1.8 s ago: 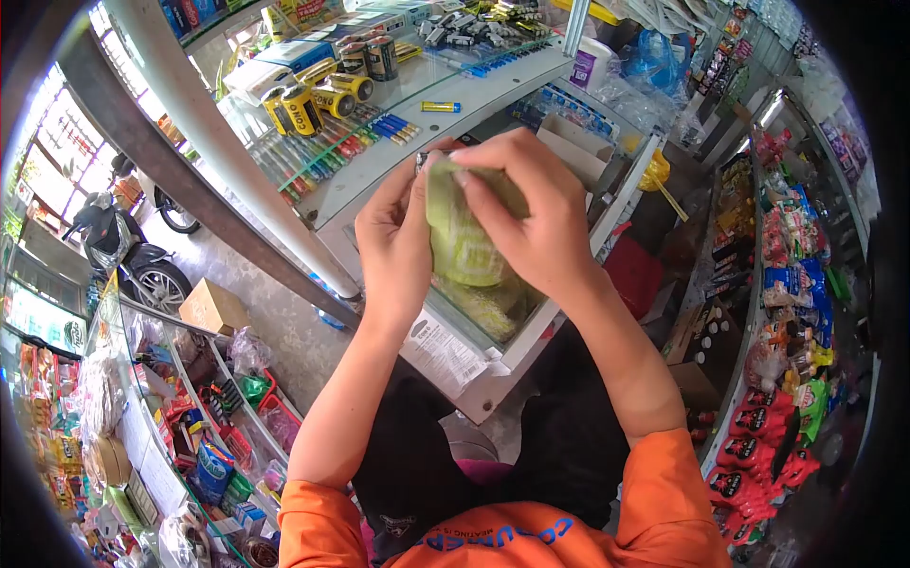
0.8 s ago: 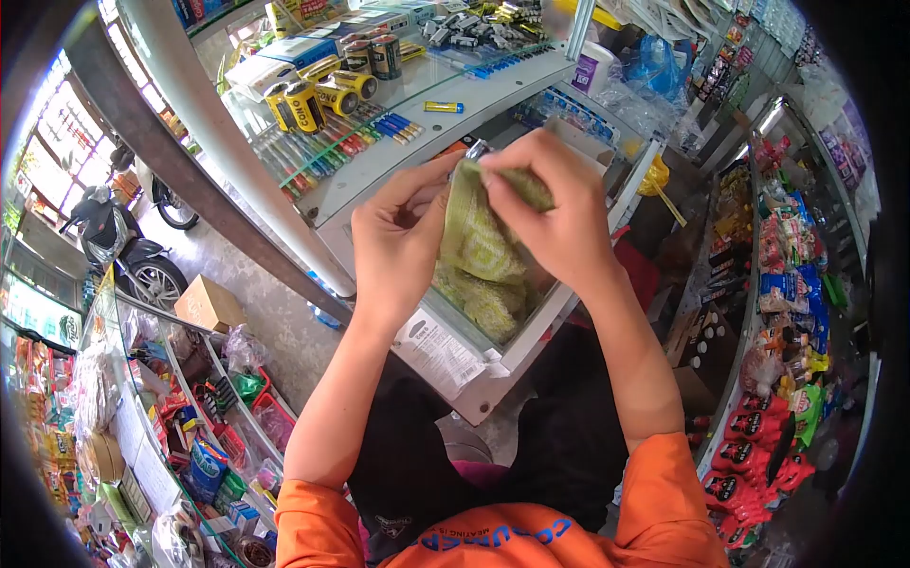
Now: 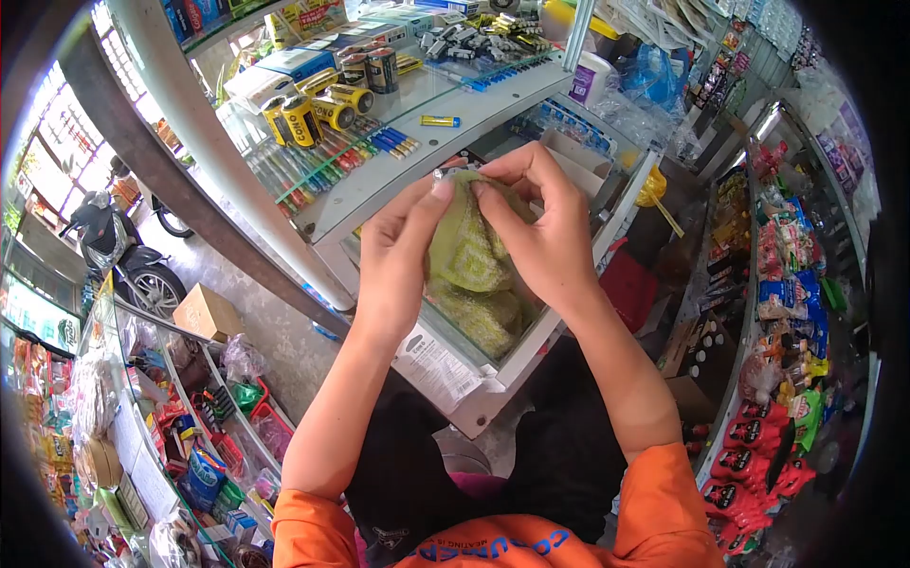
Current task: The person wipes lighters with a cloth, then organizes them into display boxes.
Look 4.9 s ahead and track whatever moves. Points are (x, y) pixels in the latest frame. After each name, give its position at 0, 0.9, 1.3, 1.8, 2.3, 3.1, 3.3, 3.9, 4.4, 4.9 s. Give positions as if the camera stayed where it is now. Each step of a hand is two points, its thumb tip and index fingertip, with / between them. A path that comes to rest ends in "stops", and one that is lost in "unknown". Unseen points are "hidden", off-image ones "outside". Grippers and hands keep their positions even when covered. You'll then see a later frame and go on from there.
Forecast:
green cloth: (472, 267) (473, 298) (480, 296) (480, 296) (480, 296) (480, 296) (480, 296) (480, 296) (480, 296) (463, 290)
small silver battery pack: (442, 175) (432, 185) (469, 206) (540, 155) (519, 168) hidden hidden hidden hidden hidden
small silver battery pack: hidden hidden hidden hidden hidden hidden hidden (451, 58) (460, 202) (398, 170)
left hand: (433, 184)/(460, 168) (404, 175)/(417, 162) (465, 230)/(455, 192) (490, 238)/(477, 206) (477, 237)/(470, 212) (482, 235)/(476, 211) (483, 236)/(477, 212) (471, 230)/(468, 210) (459, 223)/(451, 181) (409, 180)/(402, 167)
right hand: (479, 193)/(490, 177) (467, 263)/(466, 240) (470, 221)/(465, 190) (544, 184)/(551, 171) (530, 178)/(523, 155) (531, 143)/(526, 123) (499, 62)/(492, 41) (454, 64)/(460, 55) (468, 205)/(465, 183) (462, 252)/(460, 229)

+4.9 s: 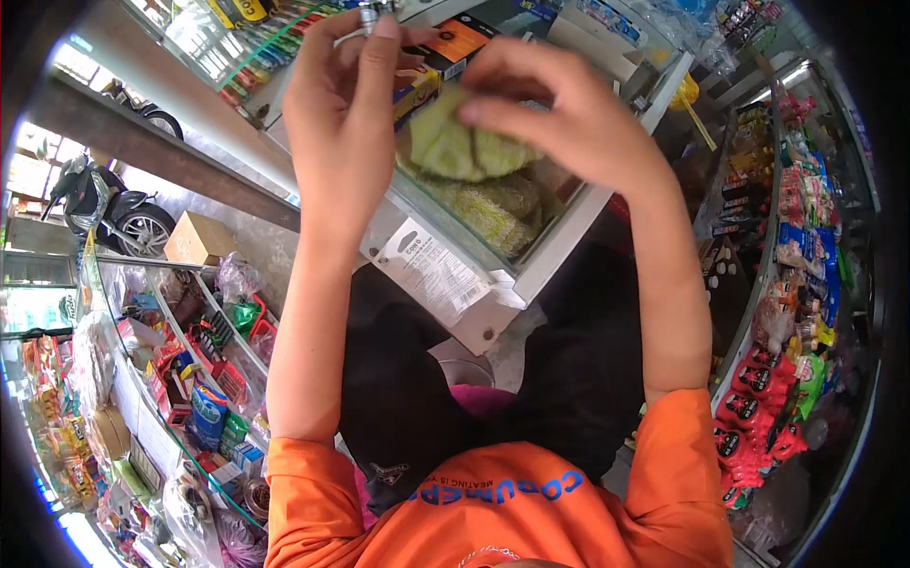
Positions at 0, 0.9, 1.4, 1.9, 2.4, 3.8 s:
green cloth: (469, 170) (506, 137) (506, 133) (476, 160) (468, 157) (468, 157)
small silver battery pack: (374, 17) (461, 44) (460, 36) (446, 20) (438, 18) (397, 3)
left hand: (388, 25)/(380, 17) (460, 41)/(477, 47) (444, 36)/(461, 27) (430, 26)/(447, 8) (416, 23)/(426, 7) (395, 23)/(391, 8)
right hand: (468, 121)/(463, 93) (506, 18)/outside (525, 8)/outside (476, 35)/outside (454, 70)/outside (419, 91)/outside

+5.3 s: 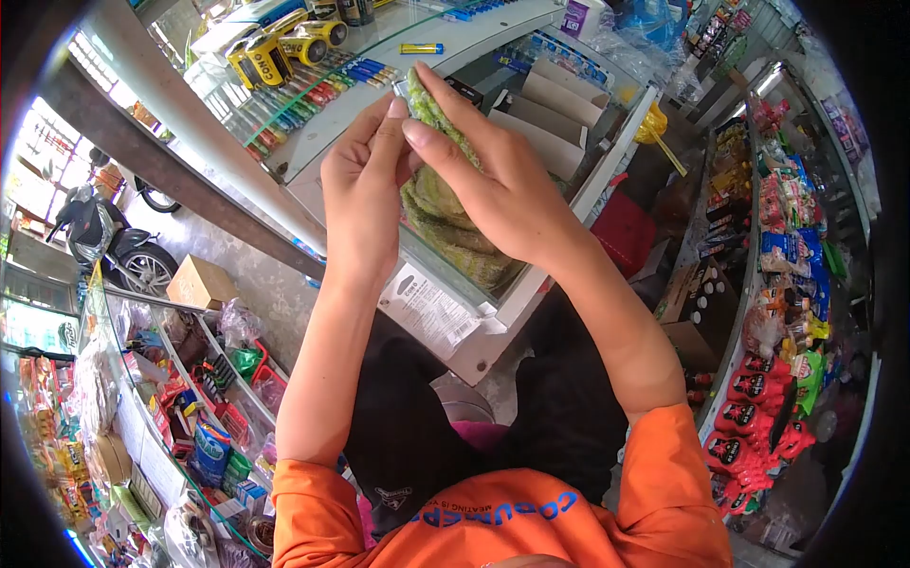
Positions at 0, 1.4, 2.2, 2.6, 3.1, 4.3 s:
green cloth: (444, 210) (474, 222) stops
small silver battery pack: (400, 91) (452, 120) (512, 90) (514, 90) hidden hidden
left hand: (394, 105)/(416, 94) (426, 99)/(425, 84) (422, 120)/(403, 84) (413, 124)/(393, 86) (422, 125)/(403, 86) (452, 157)/(439, 118)
right hand: (410, 138)/(433, 70) (458, 135)/(454, 108) (510, 99)/(515, 79) (525, 101)/(514, 75) outside (457, 139)/(454, 121)

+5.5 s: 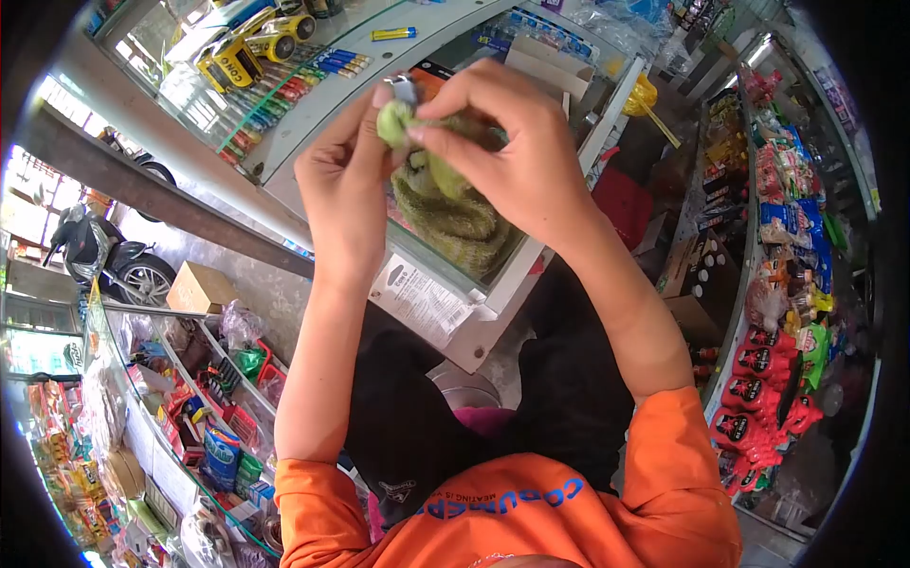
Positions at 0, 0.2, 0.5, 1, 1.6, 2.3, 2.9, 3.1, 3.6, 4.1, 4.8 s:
green cloth: (444, 192) (446, 183) (444, 186) (459, 169) (448, 173) (433, 188) (436, 208) (449, 200) (468, 200) (483, 213) (453, 188)
small silver battery pack: (402, 91) hidden hidden hidden hidden hidden (371, 93) (413, 86) (449, 94) (468, 115) hidden
left hand: (379, 96)/(395, 80) (401, 103)/(416, 91) (397, 114)/(416, 97) (425, 102)/(434, 87) (402, 100)/(406, 83) (370, 91)/(390, 67) (355, 88)/(374, 78) (394, 96)/(412, 83) (437, 115)/(442, 94) (486, 163)/(457, 131) (438, 126)/(421, 105)
right hand: (423, 136)/(439, 115) (436, 112)/(456, 93) (429, 130)/(447, 110) (460, 81)/(479, 73) (448, 93)/(447, 81) (421, 124)/(435, 104) (413, 143)/(413, 114) (420, 117)/(433, 98) (453, 112)/(448, 118) (474, 91)/(481, 104) outside

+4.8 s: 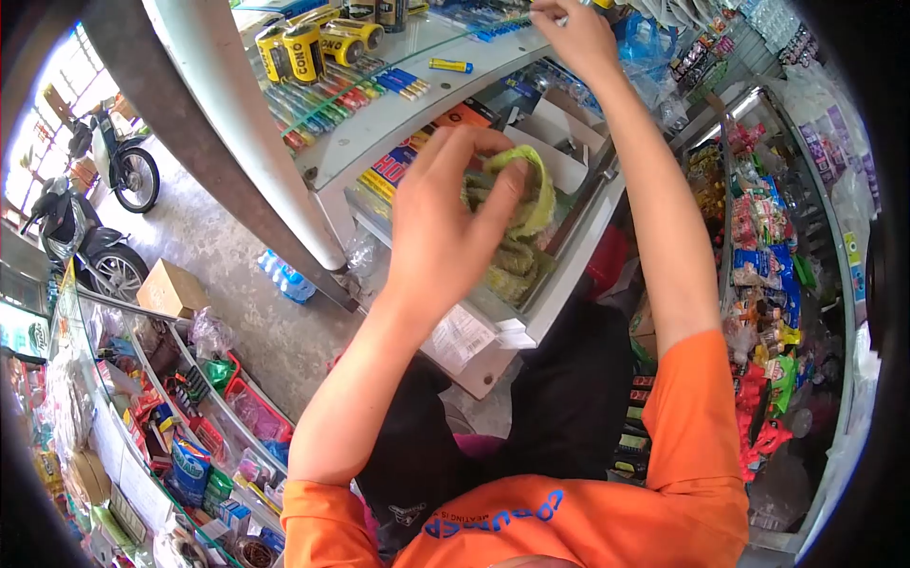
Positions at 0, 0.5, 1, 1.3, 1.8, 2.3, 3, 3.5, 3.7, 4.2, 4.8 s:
green cloth: (518, 227) (527, 220) (514, 227) (507, 224) (453, 196) (468, 199) (485, 220) (467, 200) (473, 228) (466, 192) (472, 217)
small silver battery pack: hidden hidden (513, 139) (534, 142) hidden hidden hidden hidden hidden hidden (461, 111)
left hand: (516, 170)/(498, 146) (519, 176)/(503, 154) (512, 182)/(501, 157) (511, 169)/(498, 144) (442, 126)/(462, 120) (429, 112)/(461, 98) (480, 131)/(498, 108) (434, 120)/(464, 94) (446, 122)/(480, 99) (401, 110)/(455, 93) (469, 132)/(457, 104)
right hand: (534, 13)/(541, 4) outside (526, 162)/(515, 123) (543, 154)/(551, 109) (452, 227)/(468, 132) (455, 217)/(490, 107) (483, 202)/(531, 90) (458, 235)/(477, 124) (474, 192)/(507, 84) (468, 229)/(484, 111) (481, 204)/(488, 101)

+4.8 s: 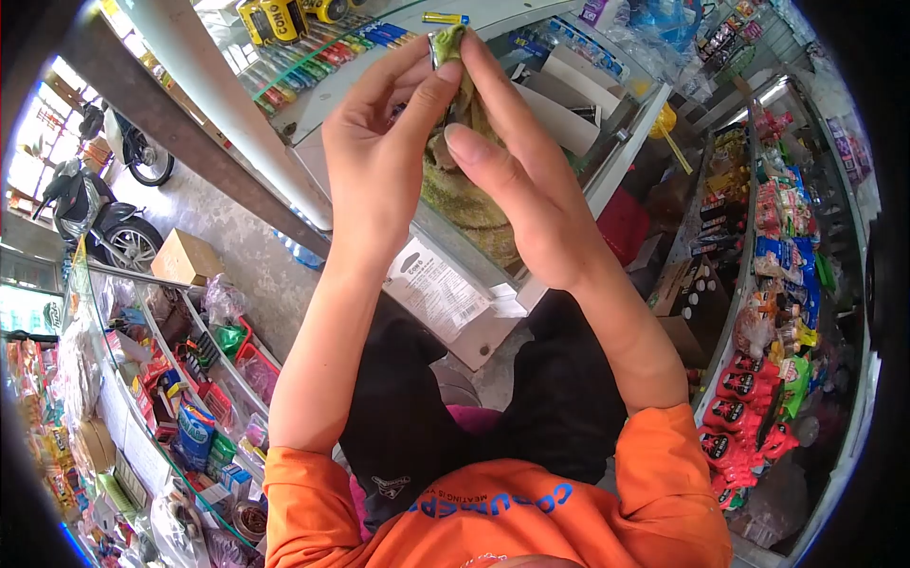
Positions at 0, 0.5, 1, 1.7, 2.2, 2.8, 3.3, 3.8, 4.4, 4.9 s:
green cloth: (462, 170) (446, 52) (454, 48) (475, 149) (499, 199) (499, 199) (499, 199) (499, 199) (499, 199) (512, 176)
small silver battery pack: (435, 51) hidden hidden (383, 97) (473, 96) (581, 83) hidden hidden hidden hidden
small silver battery pack: hidden hidden hidden hidden hidden hidden hidden hidden (437, 92) (430, 53)
left hand: (445, 73)/(438, 48) (466, 75)/(485, 105) (483, 82)/(501, 78) (359, 64)/(403, 50) (438, 58)/(459, 105) (486, 93)/(473, 88) (502, 112)/(496, 89) (478, 108)/(465, 75) (448, 135)/(425, 79) (442, 72)/(431, 59)
right hand: (452, 146)/(468, 41) (443, 159)/(476, 43) (463, 137)/(494, 41) (388, 253)/(403, 139) (470, 128)/(482, 91) (581, 84)/(587, 72) outside outside (447, 107)/(444, 43) (499, 130)/(509, 111)

